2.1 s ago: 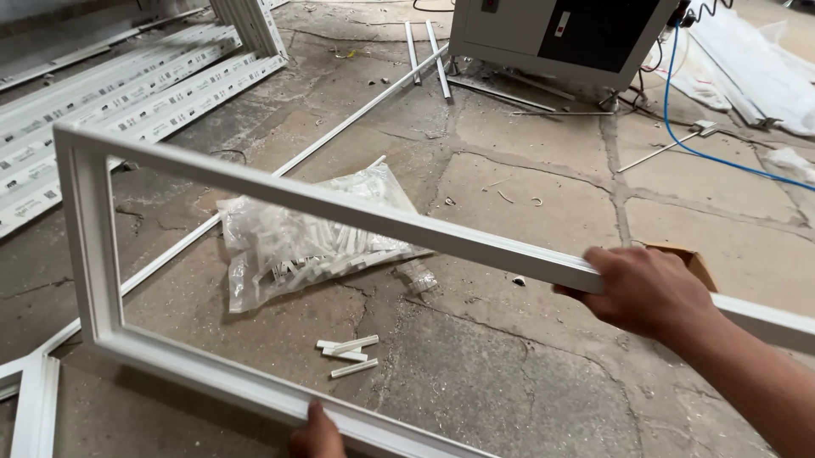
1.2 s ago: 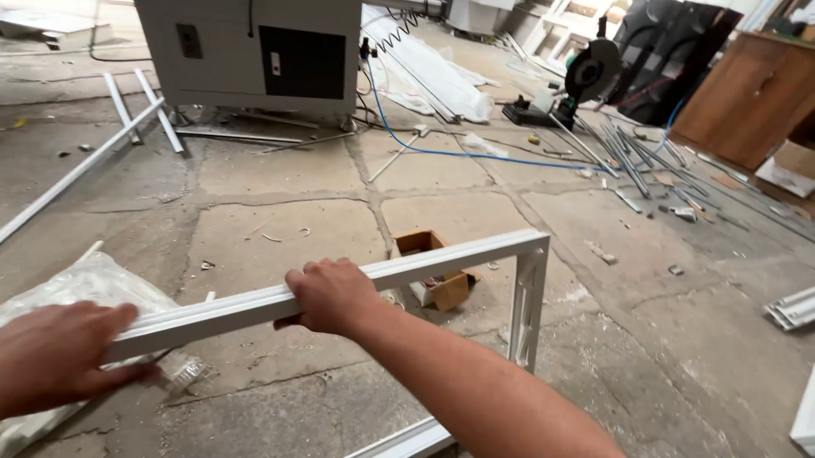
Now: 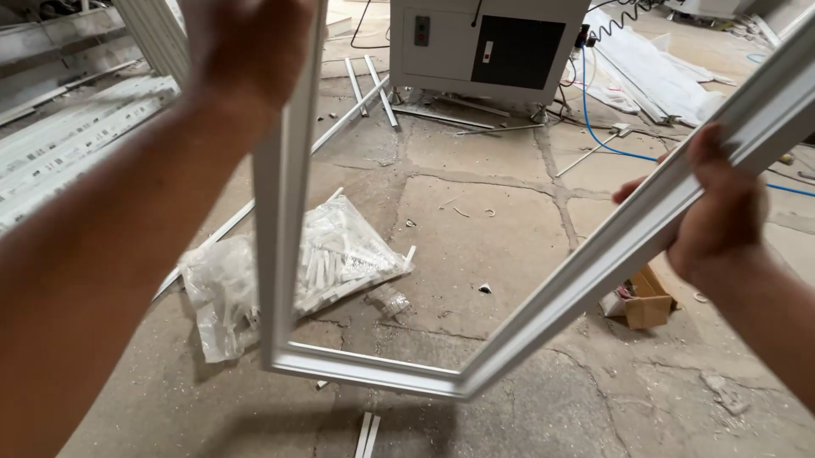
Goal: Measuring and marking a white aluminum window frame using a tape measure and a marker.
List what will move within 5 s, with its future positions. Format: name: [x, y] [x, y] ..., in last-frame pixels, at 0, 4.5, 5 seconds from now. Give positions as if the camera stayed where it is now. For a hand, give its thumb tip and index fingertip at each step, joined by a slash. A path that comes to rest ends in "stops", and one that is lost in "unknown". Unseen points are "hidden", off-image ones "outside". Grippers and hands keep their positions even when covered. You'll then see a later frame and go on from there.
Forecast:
white window frame: [433, 242] [517, 300] [509, 291]
left hand: [378, 41]/[360, 80] [506, 380]/[505, 393] [529, 399]/[521, 405]

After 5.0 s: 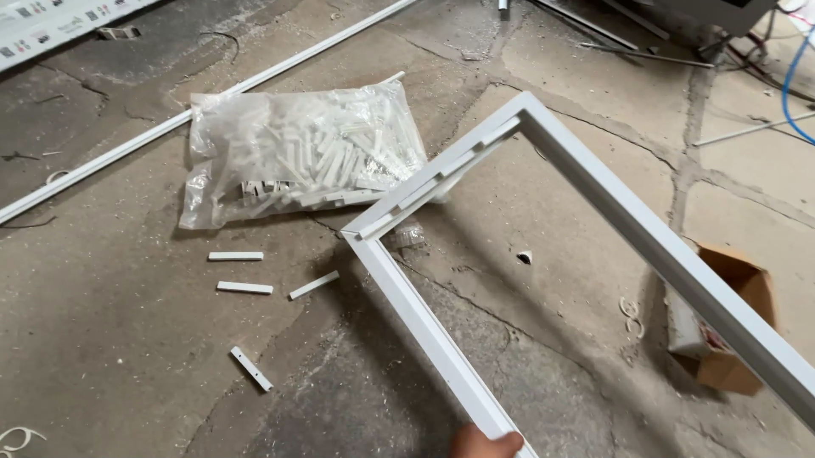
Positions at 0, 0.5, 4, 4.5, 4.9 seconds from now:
white window frame: [560, 293] [563, 330] [487, 218] stops
tape measure: hidden outside hidden [410, 234] [421, 223]
left hand: [514, 435]/[503, 430] [503, 432]/[491, 455] unknown

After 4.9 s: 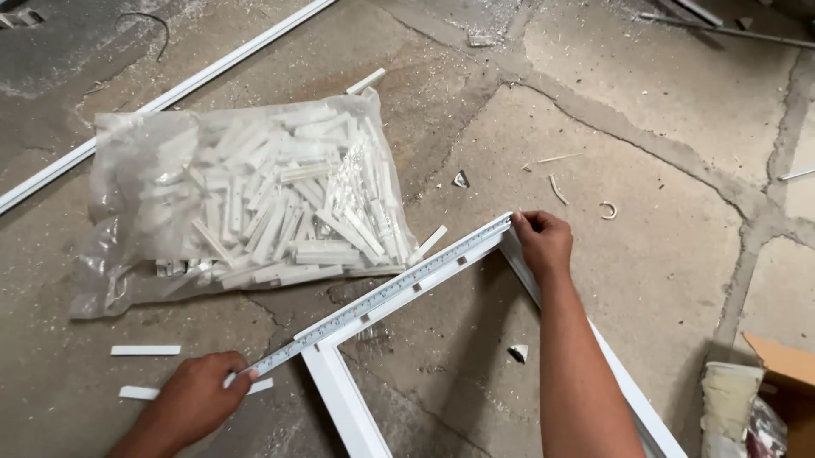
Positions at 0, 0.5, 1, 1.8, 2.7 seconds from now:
tape measure: [369, 303] [396, 286] stops
left hand: [256, 371]/[243, 380] [301, 346]/[287, 344] [287, 359]/[274, 360] [293, 351]/[279, 351] [287, 360]/[275, 355]
right hand: [516, 214]/[518, 217] [512, 217]/[512, 204] stops

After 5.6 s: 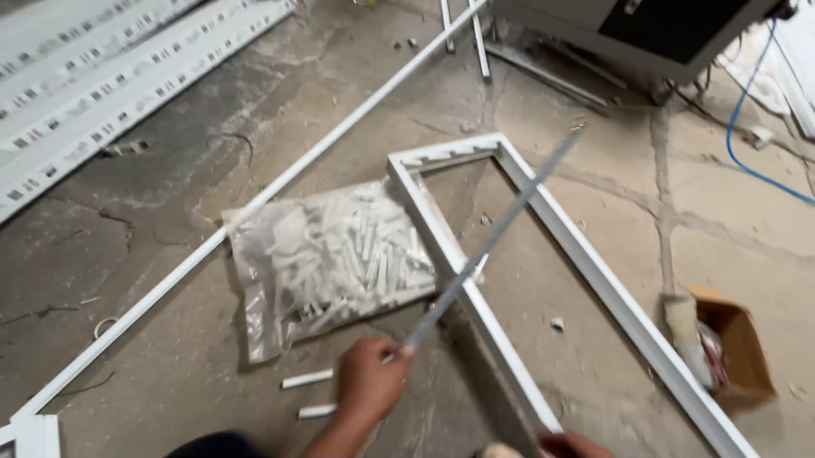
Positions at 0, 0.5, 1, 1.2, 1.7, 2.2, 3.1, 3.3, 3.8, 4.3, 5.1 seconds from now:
white window frame: hidden hidden [557, 352] [576, 371] [563, 325] [563, 325] [563, 325] [570, 378] [624, 418] stops
tape measure: [465, 274] [543, 345] [628, 450] [664, 452] outside outside outside outside outside outside outside
left hand: [410, 347]/[397, 356] [474, 389]/[459, 395] outside outside outside outside outside outside outside outside outside

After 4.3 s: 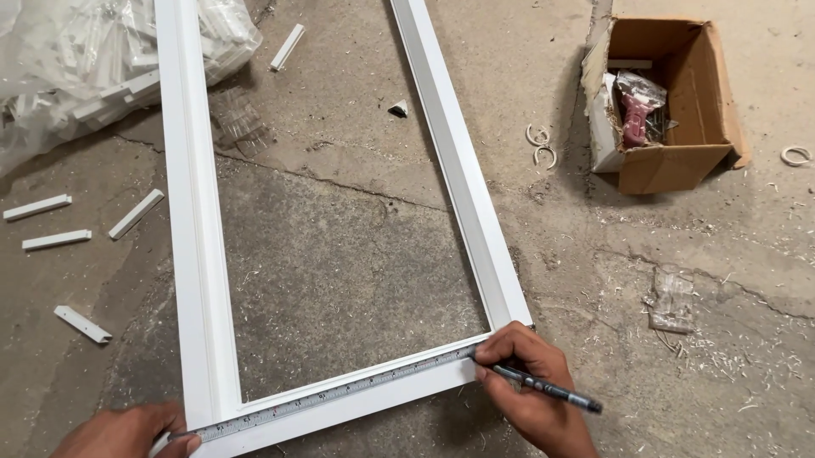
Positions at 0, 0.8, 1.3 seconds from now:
right hand: [482, 371]/[485, 364] [493, 377]/[503, 373] [481, 374]/[489, 371]

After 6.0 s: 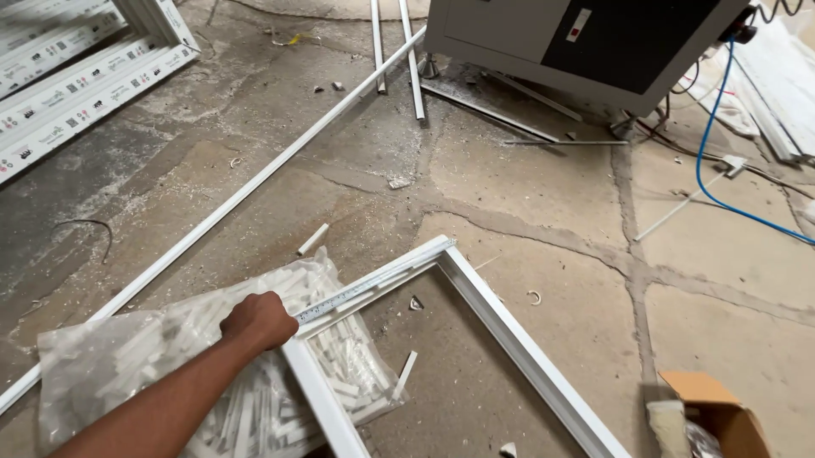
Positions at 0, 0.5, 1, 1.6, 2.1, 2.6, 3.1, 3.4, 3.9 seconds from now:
tape measure: [350, 294] [354, 298] [363, 288] stops
black marker: hidden hidden [462, 399] [459, 300] stops
left hand: [282, 329]/[274, 330] [291, 335]/[268, 332] [294, 329]/[275, 331] stops

